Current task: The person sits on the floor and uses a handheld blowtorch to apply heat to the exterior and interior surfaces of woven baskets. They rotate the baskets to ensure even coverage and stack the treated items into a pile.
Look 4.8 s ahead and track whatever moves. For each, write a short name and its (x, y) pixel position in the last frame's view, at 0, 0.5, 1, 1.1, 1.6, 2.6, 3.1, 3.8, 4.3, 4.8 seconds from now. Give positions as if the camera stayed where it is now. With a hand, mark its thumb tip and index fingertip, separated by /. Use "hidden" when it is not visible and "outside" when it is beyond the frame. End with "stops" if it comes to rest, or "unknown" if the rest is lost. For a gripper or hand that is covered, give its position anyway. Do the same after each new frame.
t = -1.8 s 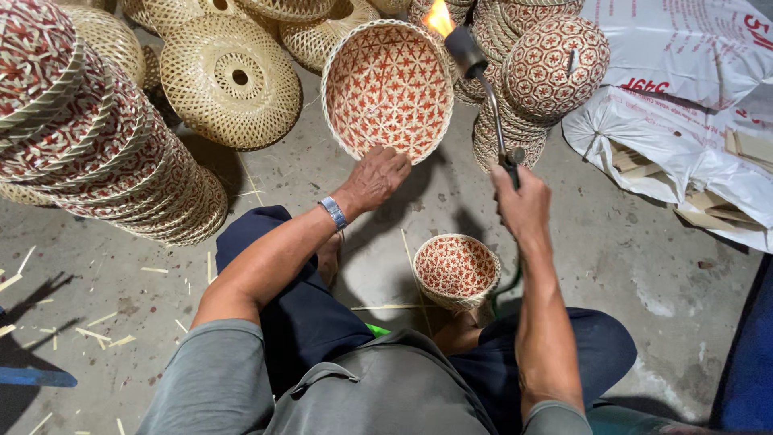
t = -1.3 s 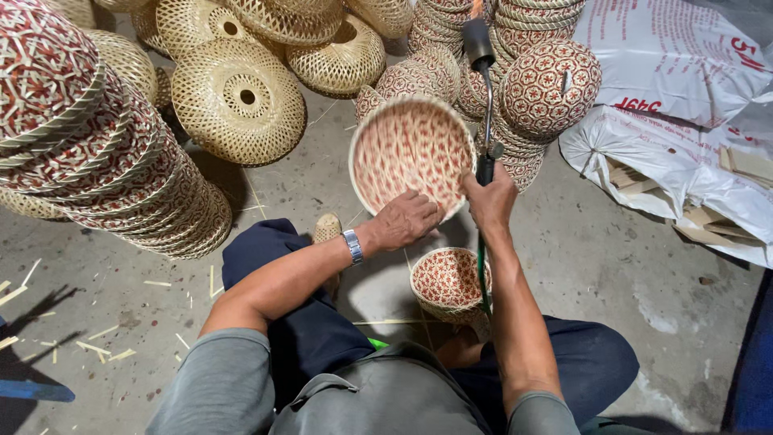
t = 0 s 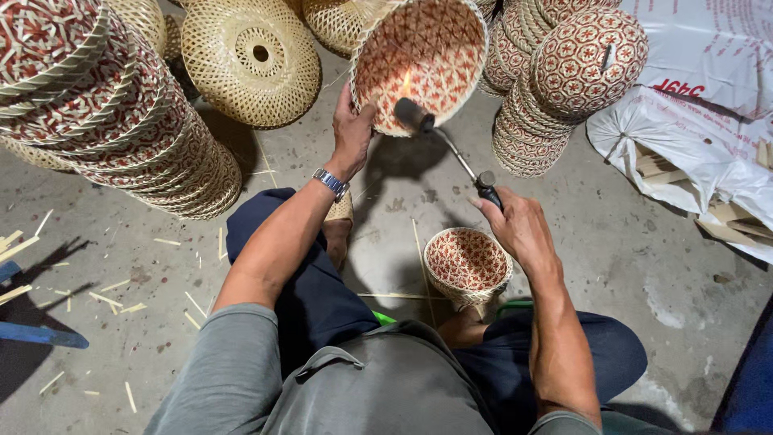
handheld gas blowtorch: (454, 152) (435, 140) (469, 150) (465, 156) (498, 125) (462, 107) (486, 123) (529, 136) (498, 147) (495, 129)
red and cream woven basket: (420, 63) (422, 62) (387, 51) (383, 49) (391, 49) (443, 75) (434, 71) (412, 88) (421, 102) (428, 116)
left hand: (375, 97)/(362, 71) (372, 97)/(353, 70) (351, 86)/(336, 66) (350, 84)/(337, 66) (354, 76)/(352, 66) (389, 91)/(394, 87) (384, 85)/(388, 80) (366, 70)/(369, 67) (375, 76)/(374, 78) (384, 87)/(384, 84)
right hand: (478, 199)/(488, 194) (459, 185)/(470, 183) (485, 205)/(497, 203) (486, 204)/(498, 202) (516, 177)/(532, 182) (480, 162)/(494, 168) (496, 175)/(513, 183) (548, 192)/(563, 212) (514, 193)/(537, 204) (510, 185)/(526, 187)

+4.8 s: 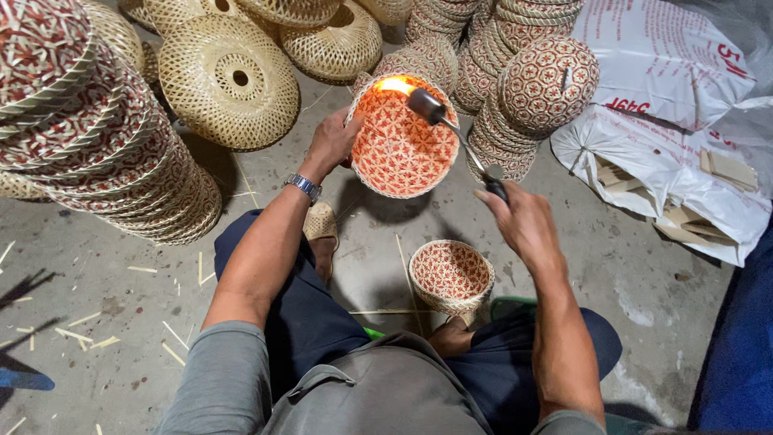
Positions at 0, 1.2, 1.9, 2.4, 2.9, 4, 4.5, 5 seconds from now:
handheld gas blowtorch: (465, 145) (455, 143) (471, 162) (512, 165) (446, 190) (484, 145) (477, 149) (471, 163)
red and cream woven basket: (402, 135) (407, 126) (399, 136) (402, 183) (362, 107) (325, 61) (129, 167) (203, 281)
left hand: (360, 109)/(360, 107) (350, 109)/(357, 107) (361, 153)/(359, 135) (377, 189)/(377, 185) (319, 98)/(335, 107) (276, 79)/(284, 78) (87, 258)/(98, 223) (170, 319)/(176, 338)
right hand: (482, 195)/(497, 197) (469, 190)/(486, 194) (491, 209)/(509, 209) (523, 215)/(533, 233) (478, 231)/(484, 234) (496, 203)/(497, 225) (489, 200)/(493, 221) (486, 209)/(493, 229)

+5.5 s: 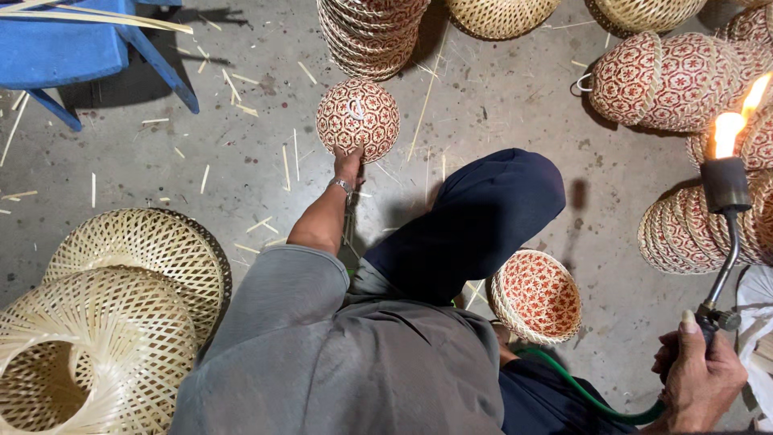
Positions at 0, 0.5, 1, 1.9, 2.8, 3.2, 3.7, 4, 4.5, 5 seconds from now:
handheld gas blowtorch: (729, 256) (737, 259) (750, 296) (749, 293) (714, 288) outside (709, 305) (726, 314) outside outside
red and cream woven basket: (358, 120) (552, 253) stops
red and cream woven basket: (522, 336) (522, 336) (522, 336) (626, 276) (596, 272) (598, 270) (641, 155) (669, 123) (664, 133) (668, 101)
red and cream woven basket: (536, 294) (536, 294) (536, 294) (627, 347) outside outside stops
left hand: (364, 142)/(334, 142) (420, 110)/(409, 87) (517, 315)/(557, 305) (647, 278)/(634, 286) (622, 277)/(601, 286) (610, 281)/(598, 282) (655, 132)/(642, 143) (671, 79)/(625, 99) (709, 53)/(647, 77) (656, 23)/(685, 19)
right hand: (687, 321)/(673, 342) (698, 310)/(679, 336) (713, 350)/(696, 361) (661, 317)/(692, 333) (637, 306)/(667, 327) (700, 336)/(705, 358) (707, 375)/(698, 389) (714, 385)/(717, 393) (763, 408)/(768, 420) (751, 414)/(760, 425)

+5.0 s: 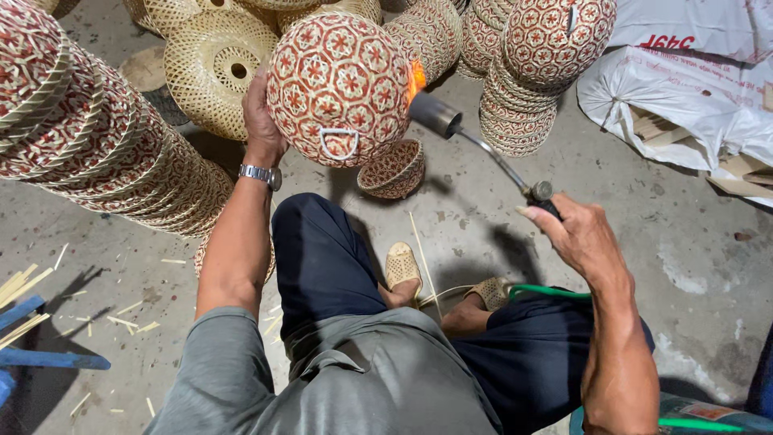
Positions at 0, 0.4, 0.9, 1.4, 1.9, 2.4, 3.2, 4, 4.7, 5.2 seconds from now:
handheld gas blowtorch: (495, 156) (476, 161) (468, 164) (461, 155) (448, 169) (472, 150) (509, 145) (455, 174) (474, 155) (509, 131)
red and cream woven basket: (339, 89) (341, 88) (343, 85) (344, 85) (347, 77) (365, 80) (363, 86) (374, 95) (355, 86) (370, 71)
left hand: (258, 72)/(279, 55) (264, 78)/(288, 63) (272, 86)/(302, 69) (276, 89)/(296, 80) (290, 78)/(311, 87) (324, 81)/(332, 105) (291, 87)/(314, 79) (337, 92)/(350, 81) (380, 143)/(374, 137) (375, 154)/(378, 146)
right hand: (526, 213)/(544, 213) (515, 217)/(536, 218) (498, 224)/(515, 222) (488, 211)/(502, 213) (485, 220)/(499, 222) (498, 204)/(513, 208) (540, 195)/(553, 211) (496, 217)/(511, 221) (511, 204)/(537, 208) (535, 185)/(557, 187)

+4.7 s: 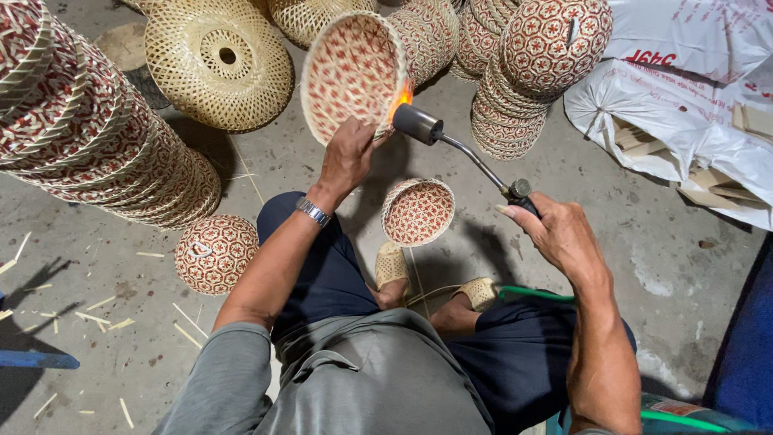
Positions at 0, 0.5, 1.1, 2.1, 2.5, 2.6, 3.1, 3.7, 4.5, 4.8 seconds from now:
handheld gas blowtorch: (473, 157) (510, 136) (504, 90) (528, 89) (521, 94) (512, 100) (433, 159) (432, 170) (412, 173) (447, 174)
red and cream woven basket: (354, 80) (370, 65) (399, 89) (439, 131) (448, 181) (443, 188) (414, 141) (388, 107) (376, 96) (349, 82)
left hand: (377, 140)/(372, 133) (372, 151)/(375, 143) (391, 166)/(388, 163) (446, 215)/(453, 196) (401, 172)/(382, 129) (390, 172)/(387, 153) (369, 172)/(369, 158) (354, 158)/(348, 144) (355, 160)/(337, 143) (341, 149)/(322, 134)
right hand: (509, 209)/(534, 213) (533, 190)/(554, 193) (521, 144)/(541, 146) (495, 153)/(512, 167) (510, 162)/(519, 169) (504, 165)/(516, 170) (460, 205)/(470, 207) (452, 213)/(467, 213) (441, 210)/(449, 210) (468, 220)/(481, 223)

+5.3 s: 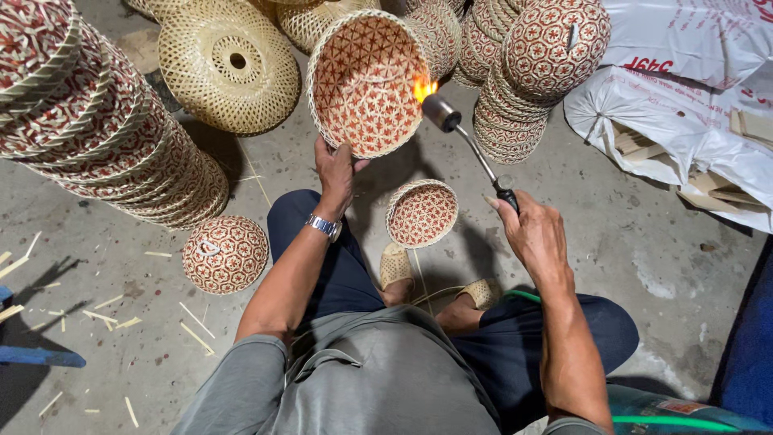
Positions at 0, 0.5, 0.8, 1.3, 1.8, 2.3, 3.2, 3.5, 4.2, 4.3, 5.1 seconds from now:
handheld gas blowtorch: (476, 152) (491, 142) (481, 121) (485, 150) (456, 164) (469, 131) (491, 136) (474, 143) (470, 142) (470, 140) (460, 148)
red and cream woven basket: (368, 83) (385, 94) (400, 107) (420, 112) (421, 108) (423, 118) (242, 198) (185, 243) (210, 253) (208, 253) (209, 245)
left hand: (346, 140)/(335, 126) (355, 140)/(352, 133) (365, 146)/(367, 142) (381, 147)/(381, 138) (380, 146)/(384, 139) (382, 148)/(387, 151) (215, 236)/(203, 226) (168, 300)/(146, 278) (249, 256)/(213, 241) (246, 252)/(216, 234) (197, 233)/(189, 233)
right hand: (496, 199)/(510, 204) (506, 187)/(524, 194) (496, 172)/(511, 178) (492, 189)/(512, 197) (471, 198)/(488, 203) (481, 184)/(496, 186) (502, 191)/(507, 208) (488, 194)/(494, 212) (489, 197)/(496, 214) (491, 197)/(497, 214) (481, 202)/(487, 213)

